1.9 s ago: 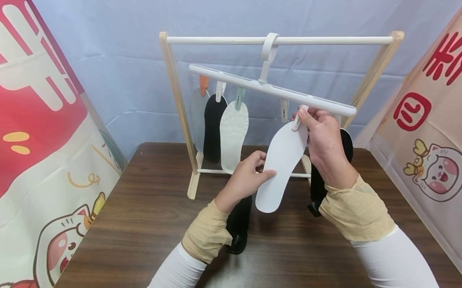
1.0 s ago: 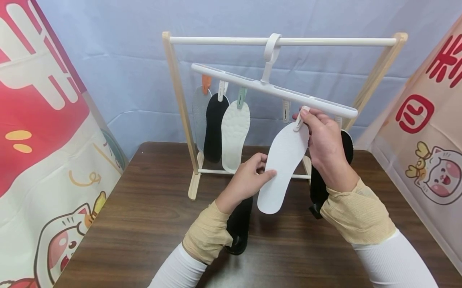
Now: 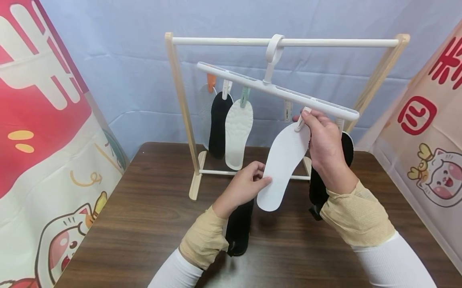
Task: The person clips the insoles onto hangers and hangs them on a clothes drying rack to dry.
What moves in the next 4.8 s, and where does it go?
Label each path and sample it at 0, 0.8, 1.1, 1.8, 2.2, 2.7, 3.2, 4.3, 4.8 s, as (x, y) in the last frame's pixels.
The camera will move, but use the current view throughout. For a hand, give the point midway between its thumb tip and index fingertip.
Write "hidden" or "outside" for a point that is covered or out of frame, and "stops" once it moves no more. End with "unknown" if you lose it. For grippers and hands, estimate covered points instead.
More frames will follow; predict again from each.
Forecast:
smooth white insole: (283, 166) (283, 162) (284, 159) (287, 157) (288, 157) (290, 157) (292, 156) (297, 155) (299, 153)
left hand: (275, 175) (268, 187) (263, 190) (243, 196) (239, 198) (239, 201) (240, 203) (238, 206) (241, 211)
right hand: (305, 113) (302, 117) (302, 120) (300, 127) (300, 131) (299, 136) (300, 141) (300, 150) (300, 154)

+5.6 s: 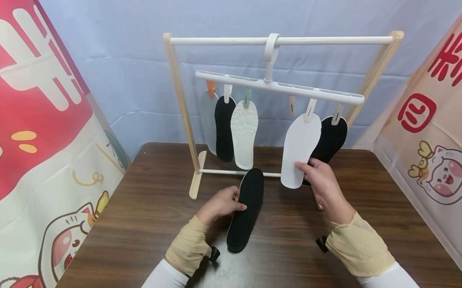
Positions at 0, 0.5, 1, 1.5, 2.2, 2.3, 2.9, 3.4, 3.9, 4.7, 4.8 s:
smooth white insole: (299, 150) (298, 149) (295, 148) (288, 142) stops
black insole: (246, 210) (248, 207) (250, 202) (252, 200) (256, 197) (256, 197) (259, 192) (260, 190) (261, 187) stops
left hand: (248, 204) (250, 200) (252, 196) (255, 194) (258, 190) (258, 189) (261, 187) (261, 184) (261, 181) stops
right hand: (300, 160) (301, 169) (303, 173) (308, 165) (306, 140) (305, 137) (301, 121) (300, 110) (300, 102) (290, 98) (288, 98)

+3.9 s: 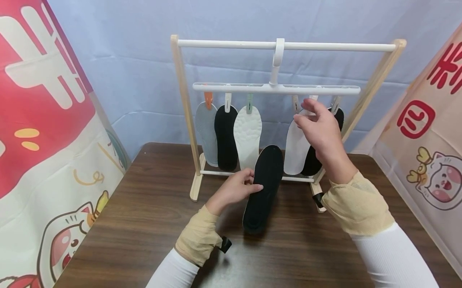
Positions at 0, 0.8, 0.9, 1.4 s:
right hand: (304, 106) (294, 102) (292, 101) (291, 97)

